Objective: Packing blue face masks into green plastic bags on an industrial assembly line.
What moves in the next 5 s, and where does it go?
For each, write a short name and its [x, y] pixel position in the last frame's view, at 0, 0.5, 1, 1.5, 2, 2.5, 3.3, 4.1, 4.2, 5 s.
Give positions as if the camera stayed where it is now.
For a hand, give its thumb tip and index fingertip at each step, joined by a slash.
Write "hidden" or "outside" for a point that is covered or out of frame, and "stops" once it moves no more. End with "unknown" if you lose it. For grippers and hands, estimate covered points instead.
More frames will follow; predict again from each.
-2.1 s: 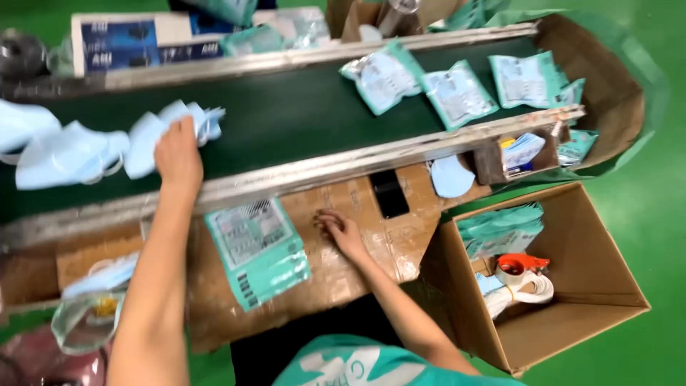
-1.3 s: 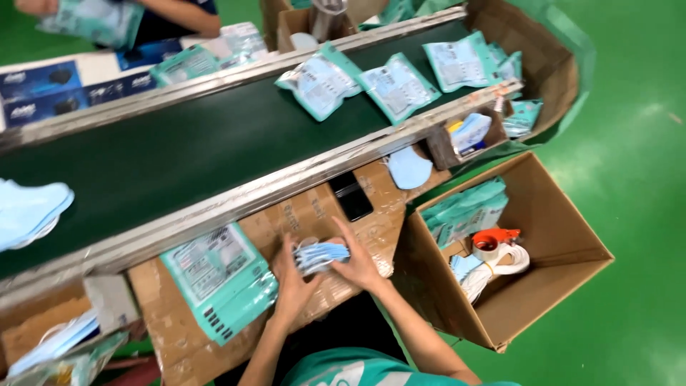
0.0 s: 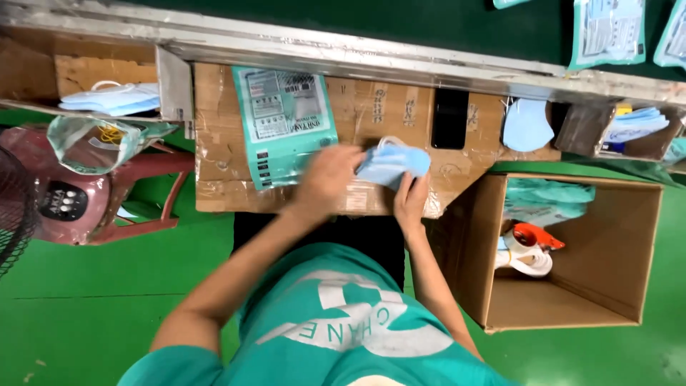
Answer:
stack of blue face masks: [393, 164] [319, 152] [351, 165] [355, 158] [342, 96] hidden hidden hidden hidden hidden
green plastic mask bag: hidden [293, 89] [317, 112] [320, 106] [336, 97] [361, 171] [326, 181] [338, 198] [337, 199] [302, 179]
left hand: [352, 172]/[360, 154] [312, 140]/[315, 120] [326, 143]/[325, 142] [337, 150]/[328, 134] [344, 161]/[352, 159] [357, 161]/[371, 145] [299, 151]/[300, 145] [324, 175]/[324, 175] [325, 177]/[326, 175] [248, 148]/[253, 144]
right hand: [407, 175]/[413, 160] [331, 140]/[341, 126] [355, 146]/[367, 140] [366, 138]/[380, 127] [363, 143]/[359, 132] [374, 172]/[389, 163] [373, 169]/[375, 170] [365, 203]/[367, 193] [365, 202]/[366, 192] [389, 186]/[392, 181]

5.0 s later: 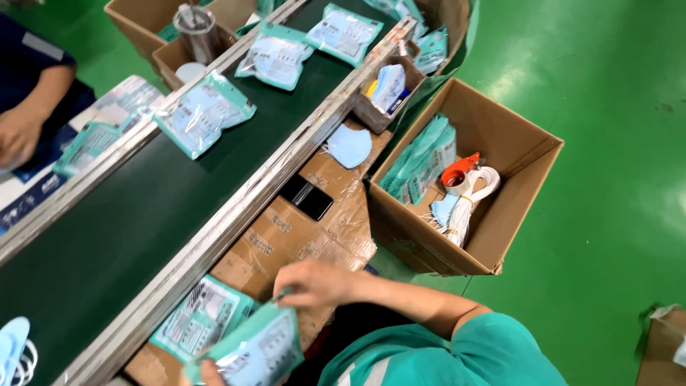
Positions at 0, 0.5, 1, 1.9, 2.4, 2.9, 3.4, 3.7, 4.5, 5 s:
green plastic mask bag: [252, 352] [231, 323] [232, 143] stops
stack of blue face masks: hidden hidden hidden hidden [20, 351] [20, 351] [54, 285] [230, 270] [308, 264] [304, 256]
stack of empty green plastic bags: [202, 320] [202, 320] [225, 318] [212, 320] [208, 329] [190, 350] stops
left hand: [211, 368]/[214, 360] [189, 373]/[177, 360] [197, 351]/[179, 348] [201, 343]/[175, 346] [202, 340]/[167, 353] [28, 364]/outside [62, 300]/[51, 294] [215, 292]/[206, 279] [315, 280]/[261, 260] [309, 269]/[273, 252]
right hand: [281, 304]/[281, 297] [259, 304]/[248, 293] [240, 284]/[232, 266] [233, 297]/[232, 283] [239, 290]/[234, 279] [257, 276]/[244, 277] [257, 273]/[245, 276] [280, 265]/[270, 221] [309, 280]/[291, 229] [312, 266]/[297, 231]

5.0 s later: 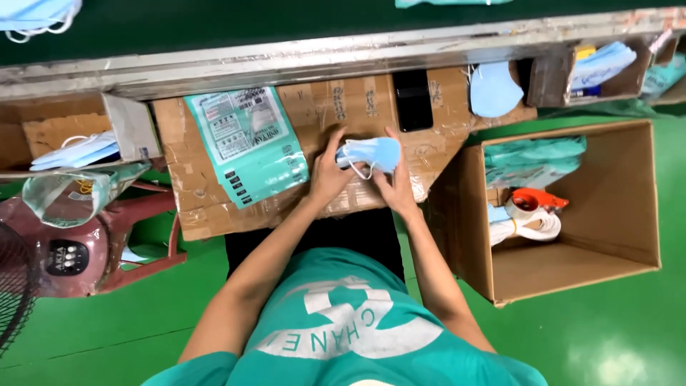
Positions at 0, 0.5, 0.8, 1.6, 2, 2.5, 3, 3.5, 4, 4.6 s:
stack of blue face masks: [369, 154] [383, 142] [295, 154] [321, 167] [316, 150] [310, 135] hidden hidden hidden hidden
green plastic mask bag: hidden [246, 126] [232, 121] [265, 110] [259, 110] [310, 128] [317, 158] [311, 176] [310, 191] [328, 193]
left hand: [366, 169]/[349, 127] [267, 154]/[264, 147] [262, 151]/[260, 146] [269, 167]/[244, 151] [294, 158]/[285, 147] [366, 225]/[370, 214] [277, 162]/[274, 153] [277, 164]/[277, 155] [292, 176]/[291, 171] [311, 180]/[309, 176]
right hand: [373, 170]/[391, 131] [394, 146]/[398, 136] [318, 141]/[321, 126] [326, 148]/[329, 138] [333, 152]/[332, 139] [342, 156]/[340, 154] [366, 146]/[377, 123] [347, 146]/[350, 146] [336, 176]/[344, 171] [336, 188]/[340, 178]

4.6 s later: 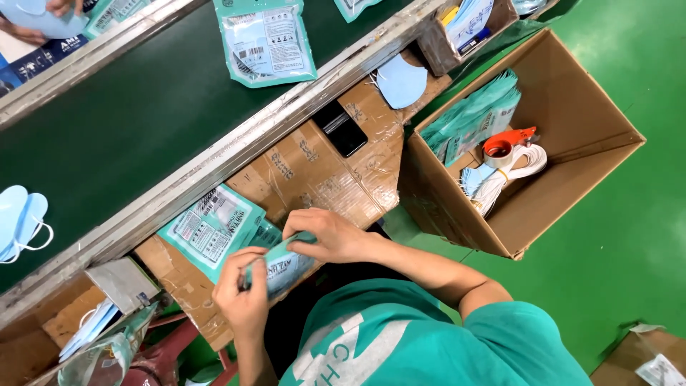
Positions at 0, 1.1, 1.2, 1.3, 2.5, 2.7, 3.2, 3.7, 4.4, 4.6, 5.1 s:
green plastic mask bag: [277, 268] [209, 108] [218, 104] [219, 86] [219, 86] [171, 90] [215, 141] stops
stack of blue face masks: hidden hidden hidden hidden hidden outside outside [129, 216] [293, 227] [300, 228] [293, 225]
left hand: [268, 259]/[265, 257] [262, 162]/[223, 137] [270, 148]/[236, 115] [281, 142]/[245, 105] [289, 136]/[249, 98] [272, 154]/[236, 124] [213, 156]/[158, 132] [207, 151]/[194, 137] [344, 217]/[293, 189] [347, 218]/[302, 185] [322, 222]/[295, 202]
right hand: [291, 253]/[289, 244] [504, 68]/[507, 69] [535, 40]/[542, 45] [546, 14]/[553, 30] outside [488, 49]/[484, 50] [341, 215]/[334, 214] [330, 191]/[322, 166] [345, 207]/[343, 158] [339, 217]/[337, 166] [354, 187]/[350, 176]

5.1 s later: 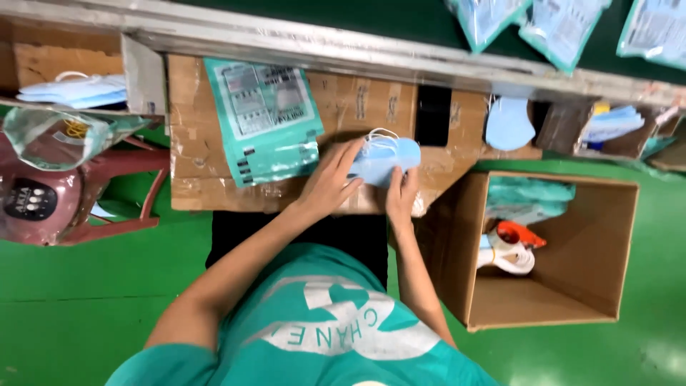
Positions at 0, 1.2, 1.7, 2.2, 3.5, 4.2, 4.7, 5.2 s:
stack of blue face masks: [384, 160] [324, 170] [327, 142] [331, 113] hidden hidden hidden hidden
green plastic mask bag: [264, 105] [288, 111] [274, 93] [326, 107] [337, 176] [365, 120] [450, 2] [450, 2]
stack of empty green plastic bags: [265, 120] [265, 120] [265, 120] [265, 120] [265, 120] [265, 120] [276, 120] [275, 130]
left hand: [358, 174]/[355, 137] [313, 157]/[310, 151] [309, 144]/[300, 132] [357, 202]/[360, 191] [327, 162]/[327, 156] [321, 154]/[306, 112] [238, 127]/[223, 108] [230, 118]/[218, 96]
right hand: [397, 166]/[400, 154] [336, 146]/[344, 136] [344, 143]/[345, 131] [352, 152]/[350, 145] [360, 159]/[361, 160] [393, 125]/[401, 118] [312, 129]/[332, 97] [308, 137]/[317, 106]

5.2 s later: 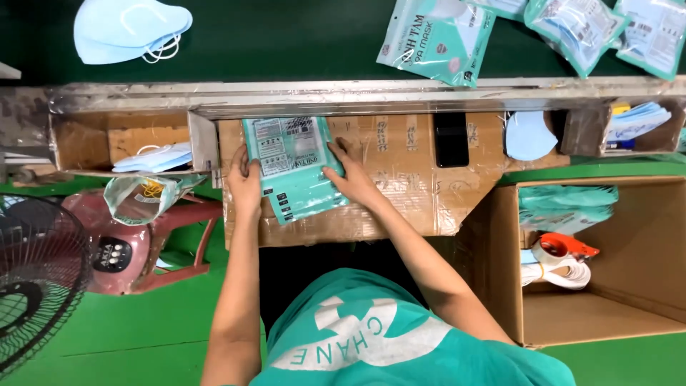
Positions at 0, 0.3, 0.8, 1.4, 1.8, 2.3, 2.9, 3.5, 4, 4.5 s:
stack of empty green plastic bags: [295, 167] [297, 170] [296, 170] [294, 220] [272, 226] [267, 266] [266, 272] [294, 154] [301, 160] [295, 163]
left hand: [256, 162]/[245, 145] [257, 167]/[246, 152] [263, 170]/[257, 162] [274, 233]/[287, 226] [279, 235]/[294, 226] [280, 262]/[293, 252] [275, 259]/[282, 247] [275, 149]/[277, 144] [263, 147]/[241, 132] [274, 141]/[244, 114]
right hand: [323, 169]/[330, 141] [323, 176]/[331, 146] [329, 183]/[338, 155] [308, 207]/[303, 193] [300, 194]/[299, 190] [221, 60]/[220, 61] [148, 163]/[129, 162] [392, 167]/[387, 166] [340, 136]/[336, 127] [336, 150]/[340, 137]

